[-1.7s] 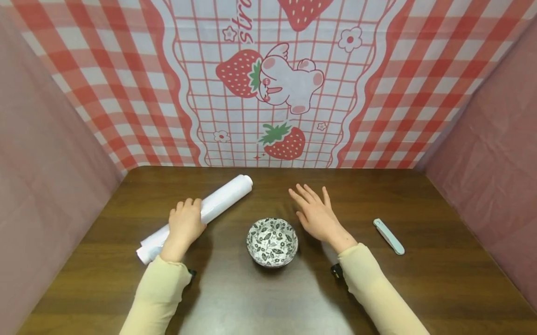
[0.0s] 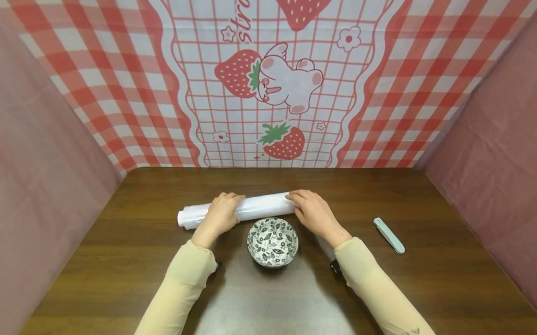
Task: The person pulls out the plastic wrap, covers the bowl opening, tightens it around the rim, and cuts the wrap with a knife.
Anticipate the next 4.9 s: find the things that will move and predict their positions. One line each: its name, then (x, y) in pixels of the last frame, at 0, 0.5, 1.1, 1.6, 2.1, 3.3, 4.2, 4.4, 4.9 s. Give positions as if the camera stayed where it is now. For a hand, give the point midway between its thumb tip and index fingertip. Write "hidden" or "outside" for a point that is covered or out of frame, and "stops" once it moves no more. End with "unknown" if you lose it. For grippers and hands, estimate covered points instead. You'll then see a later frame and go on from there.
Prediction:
roll of plastic wrap: (242, 208) (252, 209) (264, 209) stops
left hand: (246, 207) (256, 206) (268, 205) (267, 204) (246, 207) (244, 200) (239, 201) stops
right hand: (294, 201) (300, 207) (310, 210) (313, 209) (313, 209) (314, 204) (309, 204) stops

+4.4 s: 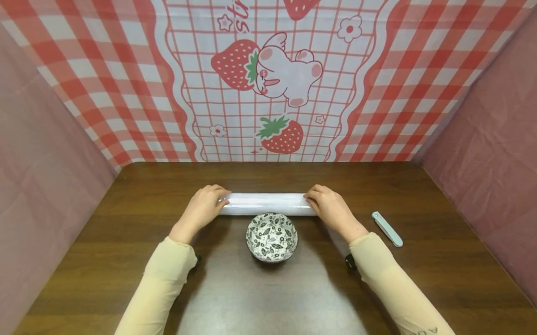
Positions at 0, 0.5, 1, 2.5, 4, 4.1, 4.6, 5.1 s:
left hand: (236, 197) (234, 194) (235, 190) (235, 177) (235, 155) (235, 153) (235, 143) (235, 135)
right hand: (310, 198) (310, 196) (310, 194) (308, 176) (311, 152) (312, 151) (315, 143) (318, 136)

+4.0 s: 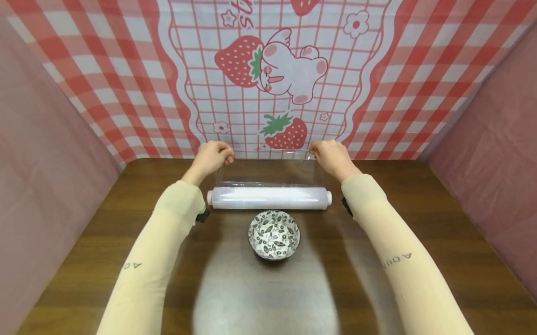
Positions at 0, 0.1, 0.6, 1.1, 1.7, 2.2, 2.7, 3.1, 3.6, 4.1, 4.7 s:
left hand: (238, 153) (238, 151) (238, 140) (239, 133) (234, 146) (231, 177) (229, 208) (229, 228) (227, 245) (230, 256) (236, 253)
right hand: (315, 150) (316, 149) (319, 141) (322, 134) (325, 143) (332, 179) (334, 211) (330, 229) (326, 247) (324, 258) (321, 260)

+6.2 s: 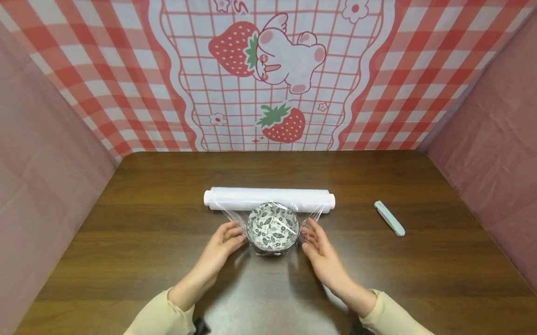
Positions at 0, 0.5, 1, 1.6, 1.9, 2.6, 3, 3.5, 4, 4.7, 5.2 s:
left hand: (246, 229) (240, 231) (253, 228) (262, 235) (259, 237) (255, 233) (258, 232) unknown
right hand: (310, 232) (303, 233) (303, 235) (297, 236) (298, 238) (304, 235) (300, 237) (298, 239) (296, 238) (314, 213) (296, 186)

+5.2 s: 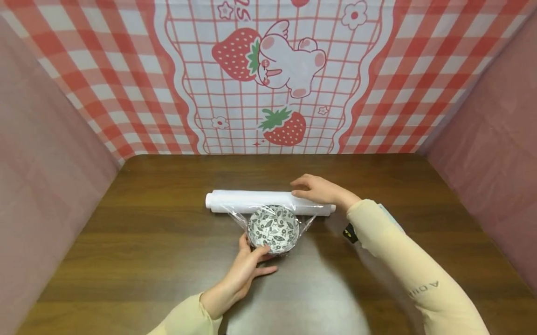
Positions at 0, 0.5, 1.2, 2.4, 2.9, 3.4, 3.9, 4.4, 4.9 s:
roll of plastic wrap: (271, 201) (271, 201) (272, 202) (294, 211) (308, 216) (315, 223) (323, 225) (333, 227) (332, 227)
black and white patterned bowl: (274, 230) (273, 230) (274, 230) (273, 230) (277, 227) (281, 224) (287, 223) (296, 222) (292, 223)
left hand: (265, 237) (266, 237) (267, 237) (261, 228) (264, 222) (267, 212) (273, 210) (283, 208) (277, 209)
right hand: (297, 188) (283, 196) (286, 196) (311, 212) (321, 222) (322, 231) (327, 234) (337, 235) (335, 236)

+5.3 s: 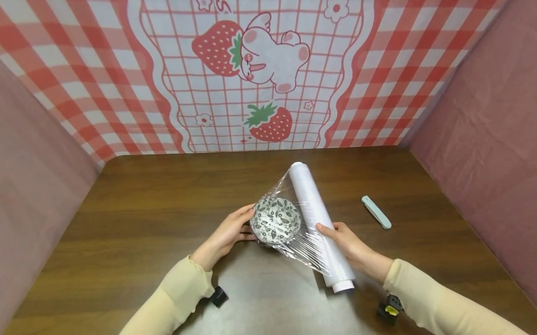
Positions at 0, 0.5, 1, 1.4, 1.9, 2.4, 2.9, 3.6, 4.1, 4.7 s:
light blue folding knife: (377, 211) (377, 211) (377, 211) (377, 211) (377, 211) (376, 210) (375, 210) (332, 183) (311, 176) (295, 175)
left hand: (262, 207) (261, 208) (260, 209) (259, 209) (255, 213) (245, 205) (242, 195) (262, 174) (281, 170) (293, 180)
right hand: (325, 227) (327, 226) (325, 226) (324, 227) (343, 213) (376, 204) (374, 207) (334, 176) (313, 168) (301, 171)

